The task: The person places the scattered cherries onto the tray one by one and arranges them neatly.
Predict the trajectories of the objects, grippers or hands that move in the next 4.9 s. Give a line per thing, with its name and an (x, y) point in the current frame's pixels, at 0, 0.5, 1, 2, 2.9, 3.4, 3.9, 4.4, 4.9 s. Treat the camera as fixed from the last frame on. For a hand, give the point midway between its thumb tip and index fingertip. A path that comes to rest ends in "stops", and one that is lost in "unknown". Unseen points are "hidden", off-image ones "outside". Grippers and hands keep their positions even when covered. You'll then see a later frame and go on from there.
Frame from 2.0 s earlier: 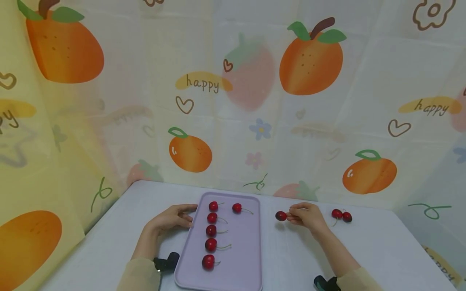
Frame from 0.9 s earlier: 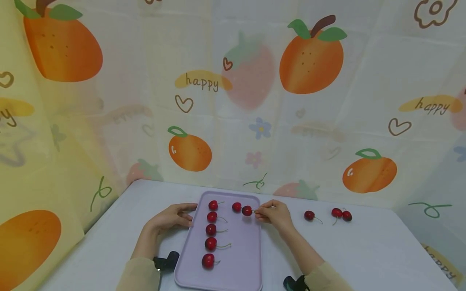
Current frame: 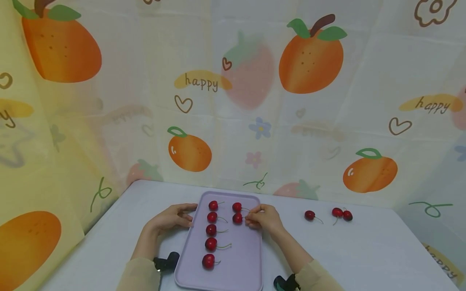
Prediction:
right hand: (244, 214) (244, 215) (247, 215) (263, 211) (301, 208) (315, 211) (317, 215) (316, 220) (315, 221)

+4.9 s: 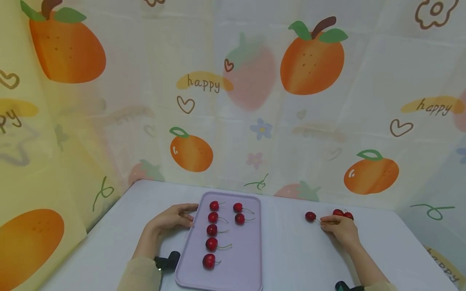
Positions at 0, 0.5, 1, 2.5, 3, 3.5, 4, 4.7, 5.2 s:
red cherry with stem: (310, 217) (310, 217) (308, 216) (272, 208) (253, 214) (242, 219) (237, 224) (237, 229) (238, 229)
right hand: (316, 222) (316, 223) (314, 222) (279, 213) (261, 216) (249, 220) (246, 226) stops

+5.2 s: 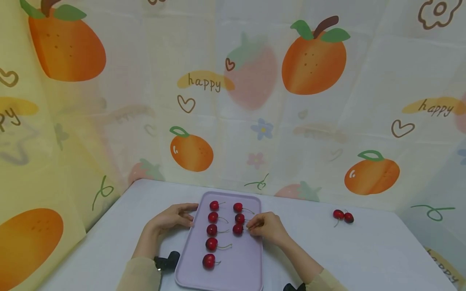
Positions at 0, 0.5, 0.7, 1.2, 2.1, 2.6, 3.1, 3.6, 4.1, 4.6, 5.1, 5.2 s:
red cherry with stem: (338, 214) (338, 214) (338, 214) (338, 214) (338, 214) (338, 214) (338, 214) (338, 214) (336, 215) (327, 211) (307, 207) (300, 208)
right hand: (245, 229) (246, 227) (248, 225) (269, 215) (324, 209) (335, 217) (335, 220) (332, 220) (331, 221) (326, 218) (307, 214) (301, 214)

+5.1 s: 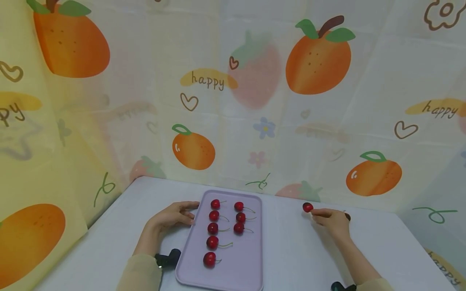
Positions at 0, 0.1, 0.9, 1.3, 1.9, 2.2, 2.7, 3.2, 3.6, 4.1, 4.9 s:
red cherry with stem: (308, 207) (301, 207) (266, 214) (248, 224) (239, 236) (238, 240) stops
right hand: (308, 214) (302, 214) (268, 219) (252, 228) (244, 238) (243, 241) (243, 242) (243, 242) (244, 240) (255, 227) (306, 208)

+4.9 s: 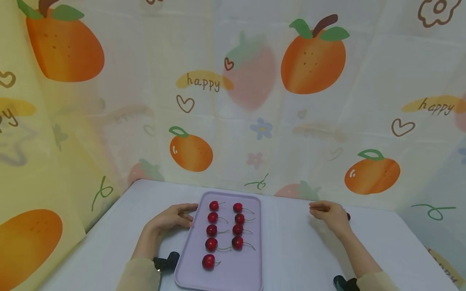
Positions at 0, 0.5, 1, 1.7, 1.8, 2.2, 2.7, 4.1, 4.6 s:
dark red cherry with stem: (348, 217) (348, 217) (348, 217) (342, 217) (342, 217) (338, 213) (312, 205) (267, 223) (255, 234)
right hand: (305, 208) (334, 205) (339, 210) (338, 215) (338, 215) (334, 211) (307, 202) (262, 219) (251, 229)

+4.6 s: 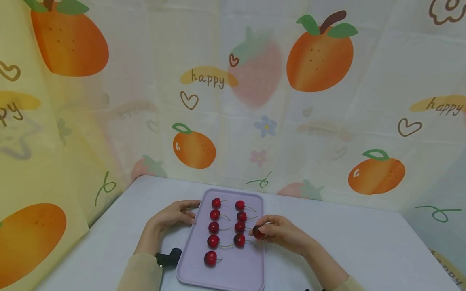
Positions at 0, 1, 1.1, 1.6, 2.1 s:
dark red cherry with stem: (258, 232) (239, 257) stops
right hand: (254, 227) (232, 251) (232, 253) (231, 255) (233, 250)

